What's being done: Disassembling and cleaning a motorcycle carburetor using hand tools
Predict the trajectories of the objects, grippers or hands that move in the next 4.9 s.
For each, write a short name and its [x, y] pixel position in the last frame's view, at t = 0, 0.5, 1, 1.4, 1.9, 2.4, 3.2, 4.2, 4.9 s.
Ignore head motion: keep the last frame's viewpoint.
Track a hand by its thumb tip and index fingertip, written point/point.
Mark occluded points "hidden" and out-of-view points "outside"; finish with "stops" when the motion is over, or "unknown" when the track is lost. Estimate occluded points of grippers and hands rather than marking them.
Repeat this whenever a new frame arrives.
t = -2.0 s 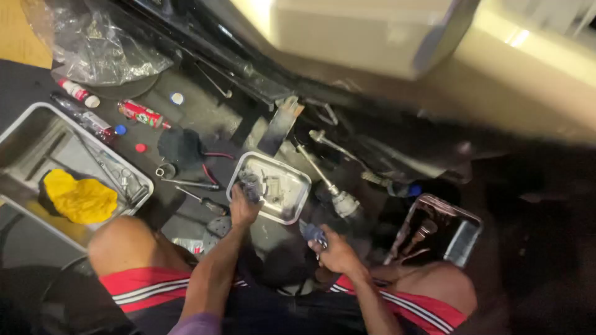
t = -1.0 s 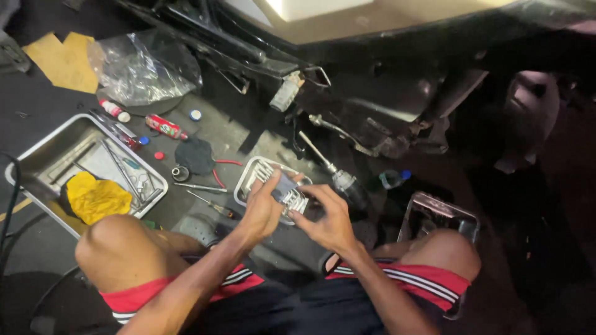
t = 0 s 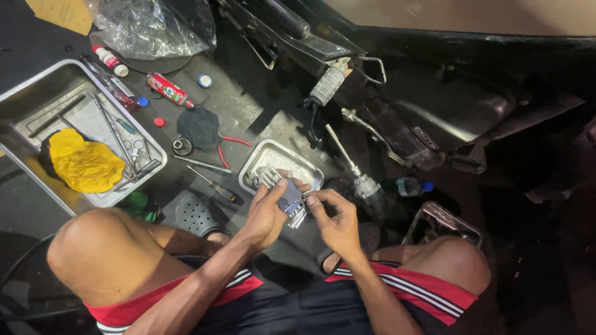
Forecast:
hex key set in blue holder: [288, 196] [287, 198] [285, 194] [271, 190] [267, 179] [265, 182] [279, 187] [283, 193] [131, 173]
left hand: [284, 183]/[286, 175] [281, 183]/[286, 176] [282, 181]/[285, 173] [270, 176]/[267, 164] [265, 173]/[264, 160] [264, 173]/[262, 162] [270, 185]/[263, 171] [276, 181]/[277, 168] [131, 175]/[122, 178]
right hand: [311, 199]/[306, 200] [299, 210]/[300, 200] [294, 209]/[297, 198] [290, 208]/[291, 202] [281, 205]/[289, 193] [288, 204]/[288, 197] [296, 211]/[303, 192] [304, 204]/[305, 195] [304, 237]/[305, 241]

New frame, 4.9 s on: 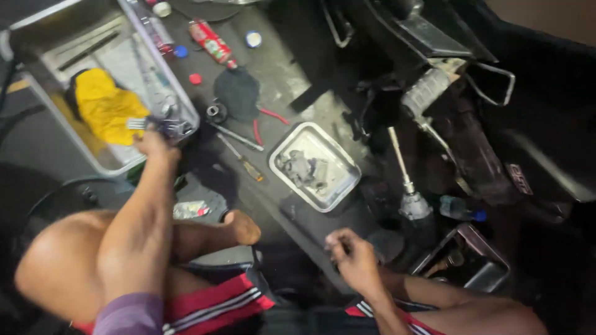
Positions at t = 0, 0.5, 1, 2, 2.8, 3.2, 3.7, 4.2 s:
hex key set in blue holder: [156, 126] [150, 101] stops
single silver hex key: [331, 245] [335, 230] [363, 207] [388, 247] [385, 229] [388, 226] [379, 218] [374, 211]
grey metal carburetor body: [297, 167] [300, 163] [319, 176] [382, 300] [385, 294] [389, 306] [372, 298] [356, 278]
left hand: [155, 125]/[146, 127] [287, 179]/[294, 158] [296, 164]/[299, 151] [352, 270]/[345, 212] [354, 268]/[340, 208] [351, 268]/[341, 211] [350, 267]/[336, 208] [337, 248]/[323, 194]
right hand: [331, 239]/[330, 243] [340, 225]/[338, 242] [358, 210]/[356, 207] [397, 248]/[400, 251] [385, 231]/[387, 228] [372, 226]/[371, 217] [372, 228]/[367, 223] [371, 216]/[355, 201]

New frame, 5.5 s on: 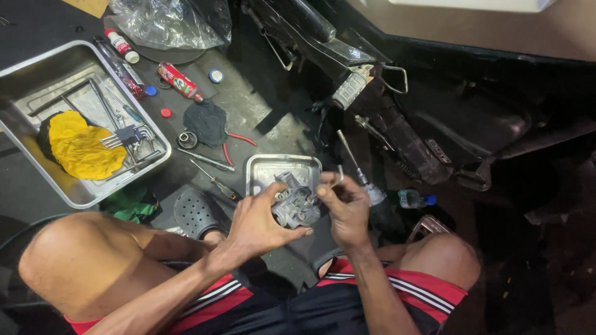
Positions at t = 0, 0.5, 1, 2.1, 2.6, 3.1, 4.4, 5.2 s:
single silver hex key: [331, 183] [327, 177] [320, 199] hidden hidden [345, 333] [340, 224] hidden
grey metal carburetor body: [294, 206] [294, 205] [290, 204] hidden hidden outside [294, 235] [245, 202]
right hand: [320, 186]/[324, 185] [327, 182]/[319, 177] [304, 202]/[308, 199] unknown

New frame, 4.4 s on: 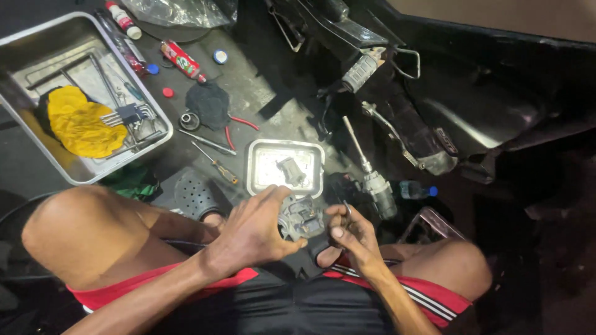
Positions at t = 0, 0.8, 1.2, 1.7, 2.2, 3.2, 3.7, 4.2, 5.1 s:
single silver hex key: [346, 209] hidden hidden [298, 166] [289, 165] [289, 170] [284, 174] [289, 167] [289, 179]
grey metal carburetor body: [300, 218] [251, 183] [245, 159] [270, 176] [268, 178] [268, 181] stops
left hand: [305, 243]/[296, 195] [255, 176]/[264, 180] [265, 172]/[249, 156] [288, 198]/[264, 166] [290, 200]/[266, 167] [293, 200]/[269, 170] [291, 201]/[268, 171] [292, 201]/[271, 172] [291, 200]/[274, 174]
right hand: [334, 229]/[328, 216] [320, 171]/[313, 170] [296, 174]/[291, 172] [292, 163]/[300, 160] [285, 164]/[286, 162] [283, 167]/[292, 162] [283, 166]/[291, 160] [286, 167]/[291, 167] [281, 197]/[289, 190]

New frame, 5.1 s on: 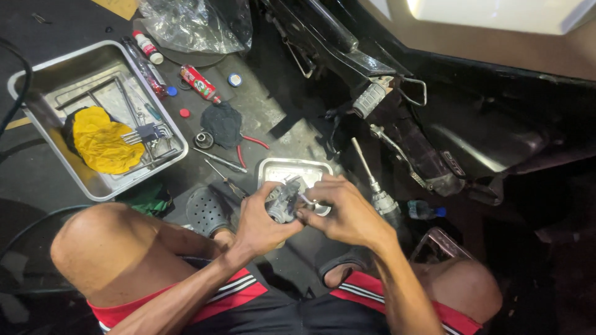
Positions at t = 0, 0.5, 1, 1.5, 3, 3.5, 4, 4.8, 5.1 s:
single silver hex key: [305, 199] [334, 175] [332, 171] [316, 190] [306, 185] [310, 184] [305, 184] [308, 187] [303, 189]
grey metal carburetor body: [283, 202] [285, 200] [271, 191] [277, 205] stops
left hand: [306, 219]/[289, 193] [303, 220]/[280, 191] [289, 206]/[264, 178] [294, 225]/[280, 189] stops
right hand: [298, 217]/[305, 210] [324, 193]/[320, 183] [330, 174]/[324, 171] [306, 199]/[314, 188] [300, 197]/[306, 181] [302, 192]/[305, 177] [301, 193]/[306, 178] [299, 194]/[301, 195] [301, 190]/[303, 187]

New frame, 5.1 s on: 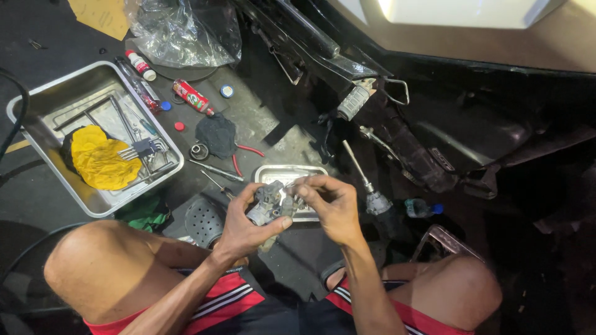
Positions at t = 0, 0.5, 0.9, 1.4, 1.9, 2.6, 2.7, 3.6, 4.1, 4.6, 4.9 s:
single silver hex key: [295, 188] [300, 186] [310, 179] [318, 173] hidden hidden hidden hidden hidden hidden hidden
grey metal carburetor body: [269, 204] [273, 204] [271, 200] [269, 201] [271, 201] [269, 204] [269, 214] [276, 227] stops
small black carburetor component: [287, 207] [289, 206] [289, 201] [287, 200] [299, 196] [308, 197] [308, 195] [304, 194] stops
left hand: [290, 222]/[275, 191] [291, 221]/[276, 190] [288, 219]/[271, 186] [285, 218]/[268, 188] [292, 221]/[272, 186] [291, 224]/[277, 176] [287, 235]/[283, 190] [289, 236]/[298, 195] stops
right hand: [293, 189]/[295, 186] [295, 188]/[300, 181] [302, 197]/[300, 193] [305, 180]/[306, 180] [286, 214]/[294, 189] [320, 177]/[299, 200] [321, 177]/[296, 202] [315, 184]/[312, 206] [315, 183]/[311, 198] [317, 181]/[316, 203] [317, 182]/[317, 207]

